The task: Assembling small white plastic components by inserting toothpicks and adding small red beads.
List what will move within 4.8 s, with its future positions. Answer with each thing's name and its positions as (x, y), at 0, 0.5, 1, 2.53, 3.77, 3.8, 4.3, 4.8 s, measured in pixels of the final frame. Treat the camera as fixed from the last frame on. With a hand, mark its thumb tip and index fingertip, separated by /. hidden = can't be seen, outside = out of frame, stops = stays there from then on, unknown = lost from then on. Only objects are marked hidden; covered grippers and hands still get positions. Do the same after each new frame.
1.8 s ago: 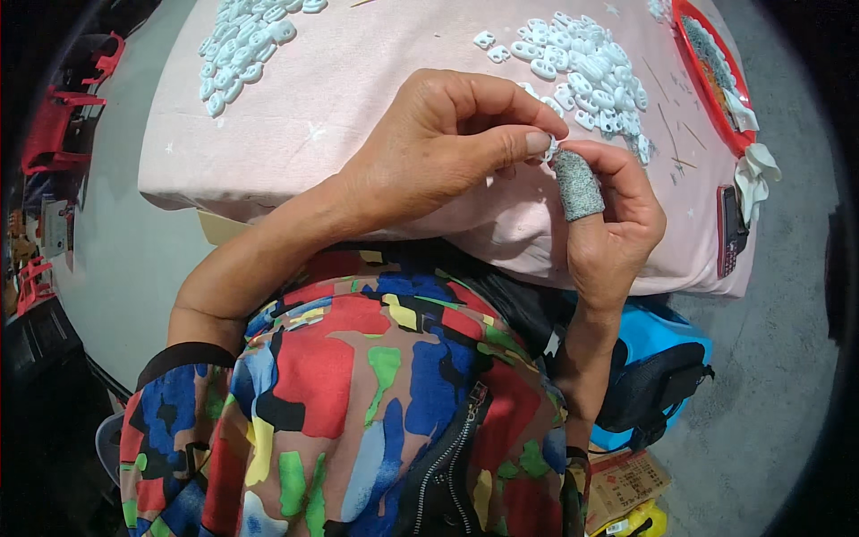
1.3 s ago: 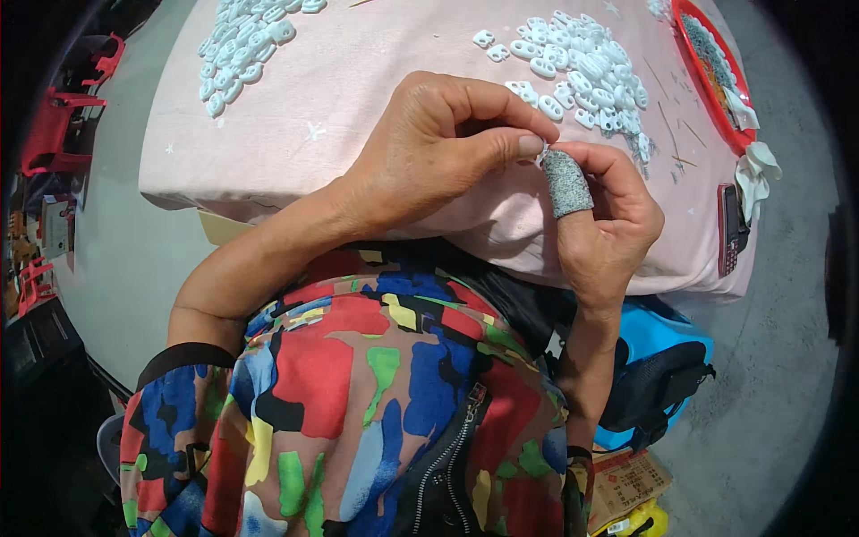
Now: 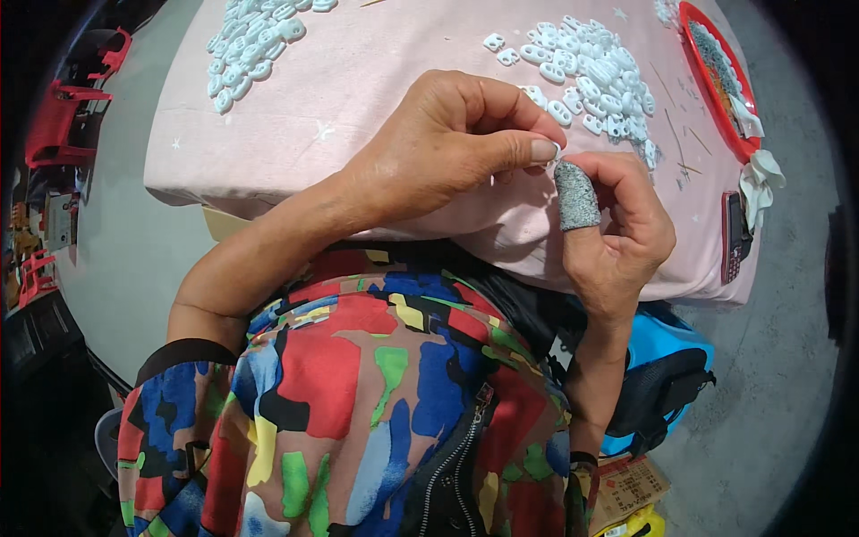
white oval plastic shell: (560, 113) (560, 113) (560, 113) (582, 141) hidden hidden hidden (579, 205)
small white plastic insert: (554, 152) (552, 147) (551, 149) (516, 107) (425, 268) (425, 267) (409, 269) (550, 209)
left hand: (546, 149)/(554, 147) (545, 151)/(552, 146) (547, 145)/(552, 141) (515, 114)/(517, 111) (422, 279)/(425, 275) (422, 280)/(423, 275) (410, 276)/(411, 273) (538, 202)/(541, 199)
right hand: (563, 177)/(573, 169) (553, 175)/(562, 165) (561, 178)/(567, 161) (599, 181)/(592, 132) (548, 307)/(544, 285) (550, 298)/(545, 276) (585, 282)/(585, 262) (571, 216)/(579, 177)

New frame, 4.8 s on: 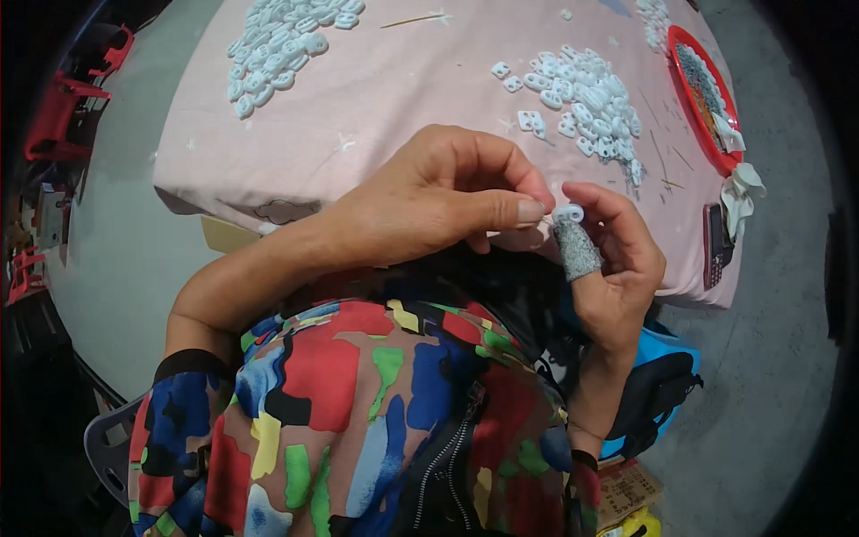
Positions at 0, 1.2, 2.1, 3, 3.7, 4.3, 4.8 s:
white oval plastic shell: (570, 215) (572, 183) (562, 177) (555, 174) (553, 171) (555, 168) (563, 167)
small white plastic insert: (546, 219) hidden (542, 160) hidden (542, 166) (542, 176) (551, 176)
left hand: (537, 213)/(538, 211) (551, 175)/(548, 170) (541, 168)/(547, 162) (540, 167)/(539, 161) (538, 164)/(539, 158) (545, 162)/(540, 157) (548, 157)/(543, 161)
right hand: (563, 226)/(569, 192) (574, 199)/(569, 166) (570, 197)/(563, 160) (562, 197)/(556, 156) (566, 194)/(555, 151) (555, 196)/(560, 147) (535, 191)/(566, 138)

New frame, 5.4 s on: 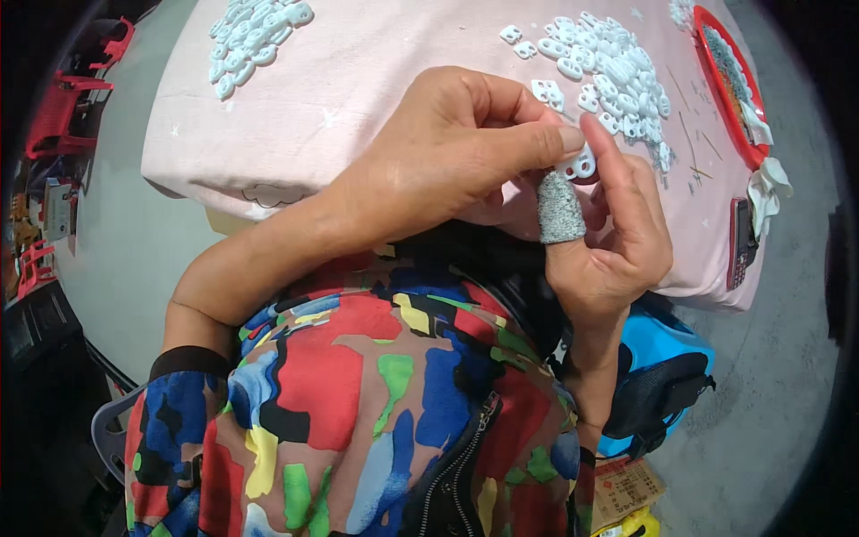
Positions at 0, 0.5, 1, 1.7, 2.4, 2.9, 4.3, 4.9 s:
white oval plastic shell: (584, 162) (581, 161) (576, 168) (572, 175) stops
small white plastic insert: (568, 170) (566, 171) (562, 176) (560, 180) (562, 186) (557, 194) (560, 191) (564, 188)
left hand: (579, 149)/(562, 161) (570, 147)/(558, 162) (573, 146)/(557, 166) (573, 154)/(554, 174) (566, 157)/(546, 178) (566, 166)/(543, 184) (564, 170)/(551, 183) (565, 169)/(551, 182)
right hand: (547, 184)/(584, 120) (560, 185)/(580, 121) (564, 199)/(572, 130) (563, 197)/(565, 133) (560, 202)/(568, 134) (580, 212)/(563, 150) (577, 212)/(564, 154) (577, 208)/(570, 147)

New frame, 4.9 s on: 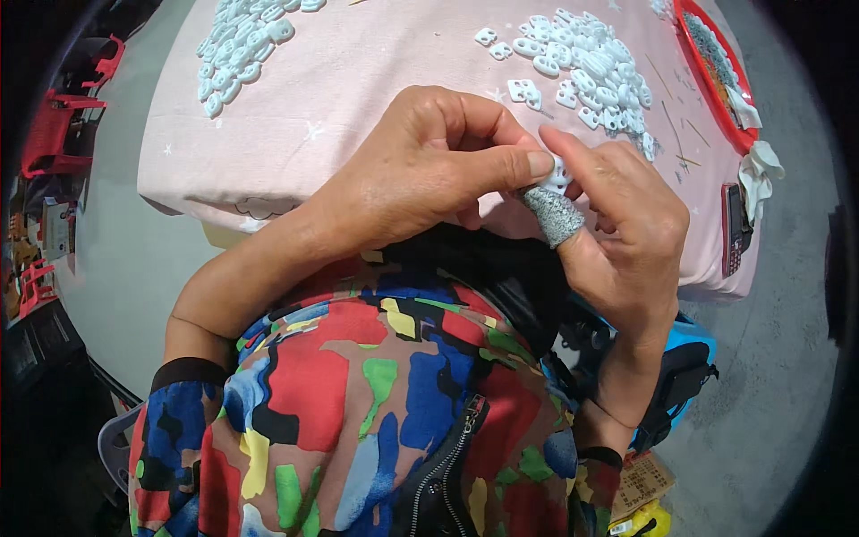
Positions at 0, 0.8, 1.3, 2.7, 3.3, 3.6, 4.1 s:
white oval plastic shell: (558, 173) (553, 176) (560, 177) (553, 186) (460, 87) (283, 25) (274, 46)
small white plastic insert: (532, 93) (532, 93) (532, 93) (532, 93) (532, 93) (532, 93) (549, 106)
left hand: (550, 163)/(537, 178) (551, 165)/(536, 178) (551, 162)/(535, 179) (545, 178)/(534, 186) (441, 89)/(441, 84) (285, 33)/(284, 19) (540, 90)/(541, 74)
right hand: (566, 203)/(554, 142) (567, 199)/(547, 144) (567, 207)/(561, 150) (557, 210)/(552, 155) (585, 143)/(563, 104) (589, 154)/(579, 123) (606, 165)/(609, 140)

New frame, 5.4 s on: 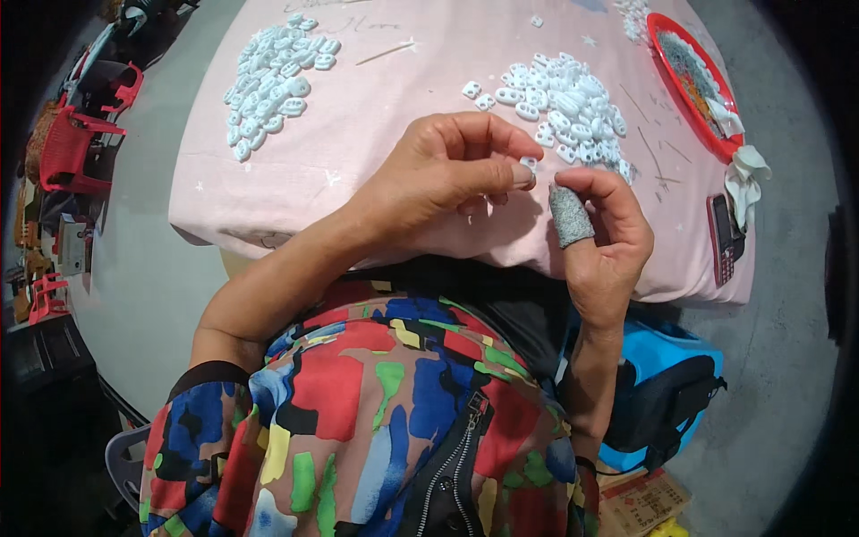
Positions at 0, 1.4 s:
left hand: (525, 179)/(532, 162) (374, 194)/(384, 177)
right hand: (562, 201)/(563, 179) (580, 263)/(575, 244)

